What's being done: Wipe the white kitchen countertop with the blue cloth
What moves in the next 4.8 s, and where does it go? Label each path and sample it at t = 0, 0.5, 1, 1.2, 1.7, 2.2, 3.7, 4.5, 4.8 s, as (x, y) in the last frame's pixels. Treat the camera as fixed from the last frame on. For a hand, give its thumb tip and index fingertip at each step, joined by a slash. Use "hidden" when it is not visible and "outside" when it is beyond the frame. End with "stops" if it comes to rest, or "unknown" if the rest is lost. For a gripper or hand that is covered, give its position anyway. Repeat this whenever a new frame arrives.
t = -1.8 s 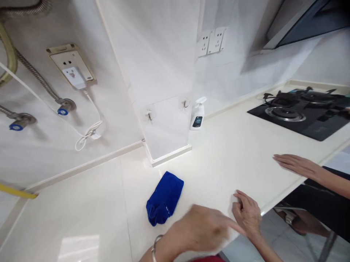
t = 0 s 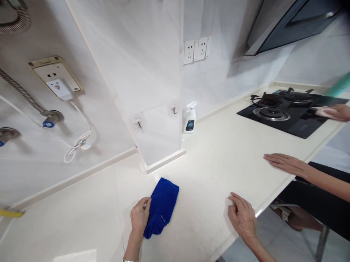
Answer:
blue cloth: (161, 207) (161, 207) (161, 207) (161, 207) (161, 207) (161, 207) (185, 185) (170, 203) (179, 198)
left hand: (149, 201)/(151, 201) (145, 199)/(146, 200) (170, 203)/(171, 203) (175, 205)/(177, 206) (195, 213)/(198, 204) (160, 241)/(164, 244) (171, 166)/(164, 164) (151, 204)/(145, 202) (162, 193)/(154, 187)

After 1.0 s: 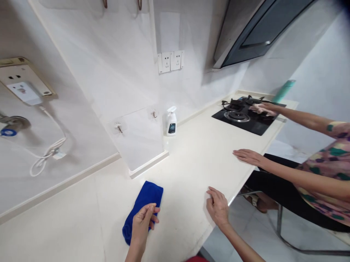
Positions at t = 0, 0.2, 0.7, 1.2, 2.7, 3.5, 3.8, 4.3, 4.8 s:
blue cloth: (144, 206) (144, 206) (144, 206) (144, 206) (165, 185) (155, 205) (163, 199) (167, 191) (167, 203)
left hand: (153, 205)/(156, 206) (159, 206)/(161, 207) (178, 211)/(181, 202) (145, 246)/(149, 248) (153, 168)/(146, 167) (137, 209)/(130, 209) (147, 196)/(139, 192) (173, 197)/(171, 184) (171, 211)/(173, 196)

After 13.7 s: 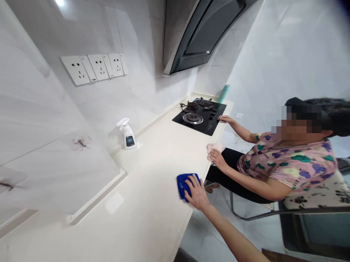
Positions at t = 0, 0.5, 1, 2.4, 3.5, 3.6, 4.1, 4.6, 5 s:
blue cloth: (188, 186) (185, 199) outside outside (125, 254) (124, 259) outside (118, 242) (126, 244)
right hand: (187, 191)/(185, 182) (184, 207)/(183, 195) outside (127, 255)/(123, 252) (128, 237)/(125, 237) (123, 257)/(119, 257) outside/(125, 261) (142, 226)/(131, 225) outside/(99, 252)

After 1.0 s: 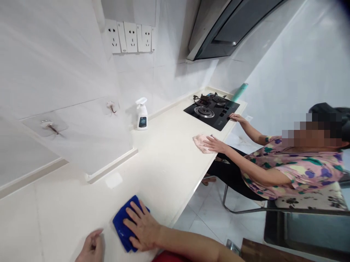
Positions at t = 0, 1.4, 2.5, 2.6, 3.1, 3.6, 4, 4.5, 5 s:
blue cloth: (129, 221) (132, 228) (134, 210) (134, 212) (126, 224) (131, 199) (137, 202) (154, 182) (152, 171)
right hand: (131, 242)/(125, 219) (138, 210)/(134, 207) (138, 198)/(135, 198) (134, 211)/(131, 210) (145, 218)/(135, 215) (151, 191)/(142, 188) (125, 214)/(114, 204) (138, 191)/(130, 182) (133, 173)/(132, 162)

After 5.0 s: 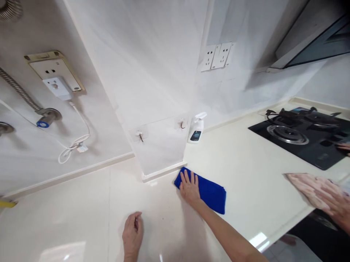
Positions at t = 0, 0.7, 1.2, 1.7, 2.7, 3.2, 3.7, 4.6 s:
blue cloth: (202, 191) (156, 202) (204, 224) (202, 226) (205, 214) (190, 194) (183, 189) (165, 183)
left hand: (139, 218)/(140, 215) (127, 221)/(126, 213) (131, 216)/(134, 211) (131, 215)/(137, 212) unknown
right hand: (181, 184)/(180, 173) (140, 221)/(133, 207) (193, 248)/(180, 226) (213, 221)/(210, 206) (198, 214)/(204, 196) (181, 194)/(190, 182) (194, 190)/(192, 179) (174, 183)/(174, 172)

